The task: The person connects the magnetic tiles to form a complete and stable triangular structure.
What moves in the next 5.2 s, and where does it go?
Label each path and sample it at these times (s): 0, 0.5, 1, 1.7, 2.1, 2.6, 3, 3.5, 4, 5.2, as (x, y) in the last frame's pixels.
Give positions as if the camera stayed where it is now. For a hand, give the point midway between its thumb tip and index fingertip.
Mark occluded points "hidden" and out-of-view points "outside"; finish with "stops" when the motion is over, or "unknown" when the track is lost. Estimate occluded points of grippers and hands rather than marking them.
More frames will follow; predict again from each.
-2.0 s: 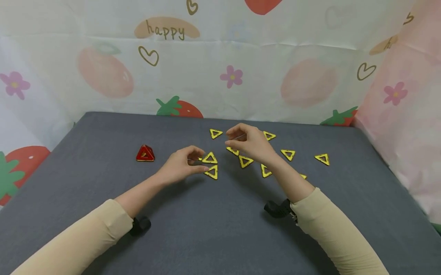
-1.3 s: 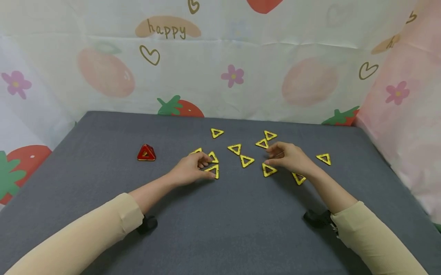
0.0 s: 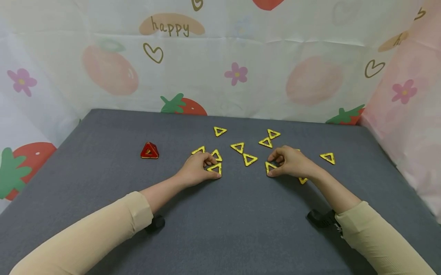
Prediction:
yellow and red triangular magnetic tile: (216, 170) (215, 170) (215, 170) (215, 169) (214, 169) (229, 181) (238, 198) (239, 203) stops
left hand: (216, 167) (215, 168) (215, 168) (215, 167) (214, 167) (225, 174) (236, 188) (236, 194) (235, 194) (233, 197)

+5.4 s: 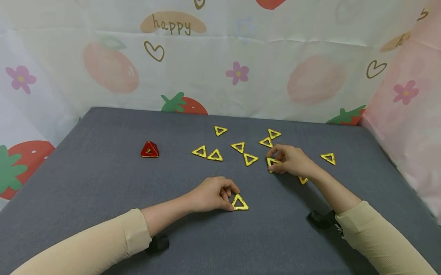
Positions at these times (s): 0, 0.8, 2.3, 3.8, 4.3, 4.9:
yellow and red triangular magnetic tile: (271, 163) (262, 176) (247, 196) (244, 199) stops
left hand: (233, 197) (234, 198) (233, 198) (232, 199) (231, 198) (225, 177)
right hand: (262, 161) (253, 170) (239, 192) (236, 199) stops

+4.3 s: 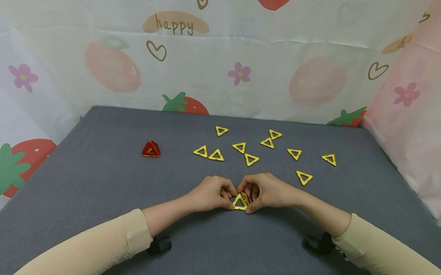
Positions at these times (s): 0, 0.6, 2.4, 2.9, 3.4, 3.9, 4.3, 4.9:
yellow and red triangular magnetic tile: (217, 156) (217, 156) (217, 155) (217, 155) (218, 160) (222, 167) (227, 181) (229, 191)
left hand: (232, 198) (226, 177) (217, 152) (217, 152) (218, 154) (222, 161) (227, 175) (229, 186)

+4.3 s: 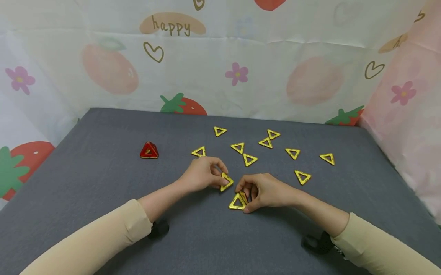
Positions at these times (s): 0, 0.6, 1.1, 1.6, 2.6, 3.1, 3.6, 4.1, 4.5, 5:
yellow and red triangular magnetic tile: (226, 182) (228, 192) (232, 196) stops
left hand: (225, 175) (227, 187) (230, 191) (231, 192) (231, 197) (231, 198) (231, 197) (228, 189) (216, 167) (200, 147)

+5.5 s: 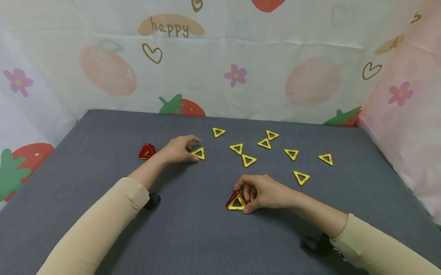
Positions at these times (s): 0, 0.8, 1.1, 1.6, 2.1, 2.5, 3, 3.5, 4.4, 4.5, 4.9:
yellow and red triangular magnetic tile: (199, 154) (199, 154) (200, 154) (198, 153) (196, 155) (201, 157) (210, 161) (217, 172) (224, 185) (227, 187) (237, 199)
left hand: (199, 149) (200, 150) (200, 150) (199, 150) (196, 149) (201, 151) (209, 157) (215, 169) (221, 182) (223, 185) (234, 193)

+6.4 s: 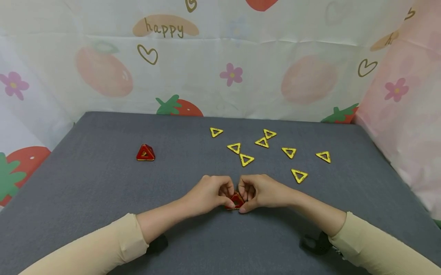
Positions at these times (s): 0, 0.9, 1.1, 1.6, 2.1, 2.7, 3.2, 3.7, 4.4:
yellow and red triangular magnetic tile: (235, 205) (234, 205) (234, 205) (235, 206) (235, 206) (234, 206) (234, 205) (225, 198) (191, 179)
yellow and red triangular magnetic tile: (240, 198) (239, 198) (239, 198) (239, 197) (240, 197) (239, 197) (239, 197) (229, 190) (195, 172)
yellow and red triangular magnetic tile: hidden (232, 198) (231, 198) (232, 197) (232, 197) (232, 197) (231, 197) (222, 190) (188, 172)
yellow and red triangular magnetic tile: (236, 201) (235, 201) (235, 201) (235, 200) (236, 200) (235, 200) (235, 200) (225, 193) (191, 175)
left hand: (230, 197) (230, 196) (229, 196) (229, 195) (228, 196) (228, 198) (226, 197) (218, 190) (187, 172)
right hand: (237, 199) (236, 200) (235, 200) (235, 199) (235, 199) (235, 200) (235, 199) (226, 193) (195, 176)

